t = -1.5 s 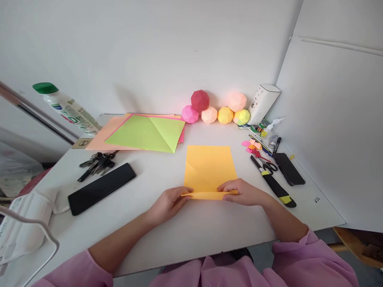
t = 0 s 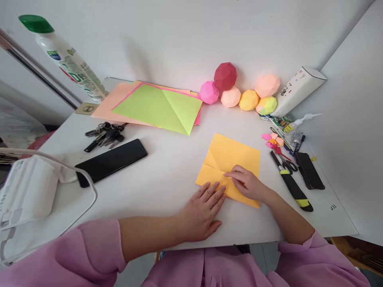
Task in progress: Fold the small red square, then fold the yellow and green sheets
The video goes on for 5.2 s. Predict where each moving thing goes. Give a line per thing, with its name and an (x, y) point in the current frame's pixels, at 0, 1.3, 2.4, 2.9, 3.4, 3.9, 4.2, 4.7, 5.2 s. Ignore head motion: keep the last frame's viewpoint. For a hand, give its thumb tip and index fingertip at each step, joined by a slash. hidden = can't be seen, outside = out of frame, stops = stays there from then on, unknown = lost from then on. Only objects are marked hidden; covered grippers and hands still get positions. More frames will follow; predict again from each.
left hand: (222, 222)/(226, 196) (224, 224)/(225, 197) (224, 223)/(223, 195) (223, 224)/(221, 197) (221, 223)/(219, 193) (217, 212)/(207, 187) (217, 212)/(207, 187) (217, 213)/(209, 190) (217, 211)/(205, 189)
right hand: (233, 178)/(222, 177) (213, 176)/(206, 171) (217, 178)/(205, 170) (214, 176)/(205, 169) (217, 176)/(205, 170) (219, 175)/(204, 169) (219, 176)/(204, 169) (214, 176)/(206, 172) (215, 176)/(205, 170)

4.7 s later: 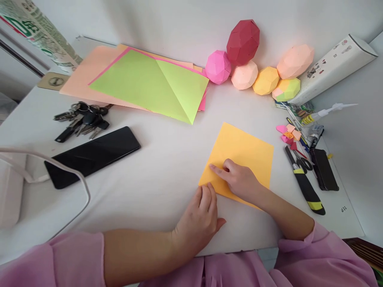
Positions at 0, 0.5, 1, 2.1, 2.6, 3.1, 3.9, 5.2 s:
yellow-orange paper sheet: (241, 161) (240, 161) (243, 161) (245, 164) (223, 174) (226, 173) (225, 171) (223, 172)
left hand: (224, 216)/(215, 190) (224, 215)/(211, 190) (205, 178)/(204, 186) (209, 183)/(216, 168) (206, 211)/(197, 208) (232, 205)/(212, 206) (234, 214)/(252, 200) (233, 217)/(245, 203)
right hand: (221, 174)/(212, 169) (222, 175)/(211, 167) (221, 175)/(213, 171) (225, 174)/(215, 167) (267, 204)/(266, 189) (264, 206)/(258, 198) (262, 203)/(255, 194) (261, 203)/(255, 193)

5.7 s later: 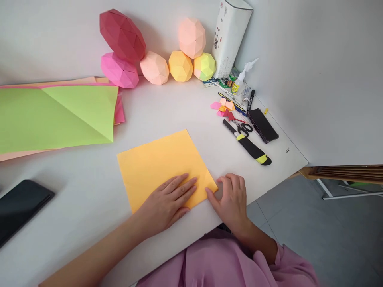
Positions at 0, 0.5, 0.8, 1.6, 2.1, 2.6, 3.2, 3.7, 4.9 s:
left hand: (189, 207)/(197, 187) (189, 207)/(198, 187) (189, 207)/(198, 187) (190, 207)/(199, 187) (167, 218)/(175, 195) (165, 221)/(172, 195) (153, 211)/(158, 185) (142, 212)/(150, 182) (142, 214)/(144, 178)
right hand: (210, 187)/(217, 182) (219, 187)/(221, 182) (224, 187)/(226, 173) (217, 190)/(211, 178) (194, 199)/(194, 195) (185, 202)/(179, 183) (176, 217)/(166, 213) (157, 227)/(148, 217) (225, 194)/(214, 191)

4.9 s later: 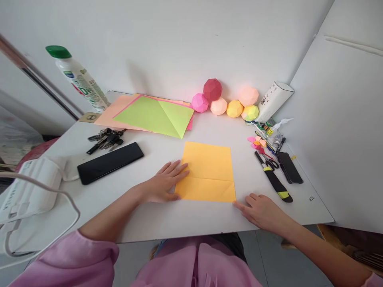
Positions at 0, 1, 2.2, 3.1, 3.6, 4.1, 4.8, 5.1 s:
yellow-orange paper sheet: (206, 171) (206, 168) (205, 156) (201, 152) (202, 152) (197, 149) (189, 144) (183, 135)
right hand: (244, 209)/(235, 204) (195, 208)/(190, 200) (212, 182)/(208, 183) (184, 219)/(176, 196) (205, 199)/(206, 176) (231, 188)/(240, 170) (183, 167)/(192, 151) (231, 171)/(242, 161)

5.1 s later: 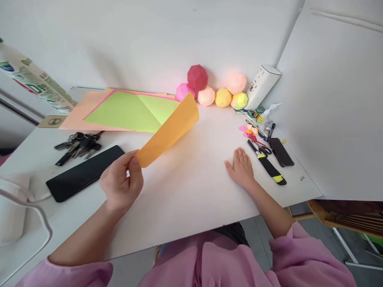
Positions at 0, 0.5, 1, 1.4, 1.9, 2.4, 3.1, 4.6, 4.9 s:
yellow-orange paper sheet: (171, 130) (159, 121) (174, 139) (195, 159) (201, 159) (200, 157) (204, 166) (211, 175) (227, 168)
left hand: (132, 160)/(136, 151) (120, 155)/(120, 145) (142, 165)/(149, 158) (189, 199)/(202, 197) (187, 192)/(192, 177) (186, 190)/(182, 169) (171, 173)/(182, 169) (177, 185)/(176, 161) (179, 198)/(170, 173)
right hand: (226, 162)/(235, 151) (198, 142)/(209, 132) (208, 214)/(207, 187) (257, 188)/(250, 182) (204, 203)/(204, 181) (198, 185)/(196, 166) (208, 197)/(209, 207) (216, 219)/(207, 207) (237, 211)/(228, 205)

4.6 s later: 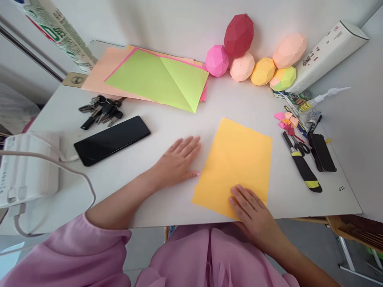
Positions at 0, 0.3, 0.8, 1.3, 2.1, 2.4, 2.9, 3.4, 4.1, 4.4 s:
yellow-orange paper sheet: (236, 167) (257, 163) (267, 164) (268, 162) (268, 162) (268, 162) (268, 160) (242, 160) (232, 151) (236, 148)
left hand: (199, 171)/(200, 145) (199, 185)/(192, 157) (204, 186)/(197, 162) (195, 180)/(188, 155) (193, 178)/(186, 160) (193, 180)/(187, 161) (250, 250)/(260, 252) (214, 164)/(214, 152) (216, 185)/(227, 175) (209, 172)/(224, 163)
right hand: (235, 214)/(228, 201) (262, 213)/(253, 204) (280, 196)/(273, 198) (281, 194)/(274, 195) (281, 195)/(276, 199) (284, 194)/(273, 194) (285, 189)/(274, 190) (250, 186)/(261, 188) (246, 158)/(238, 160) (225, 181)/(218, 179)

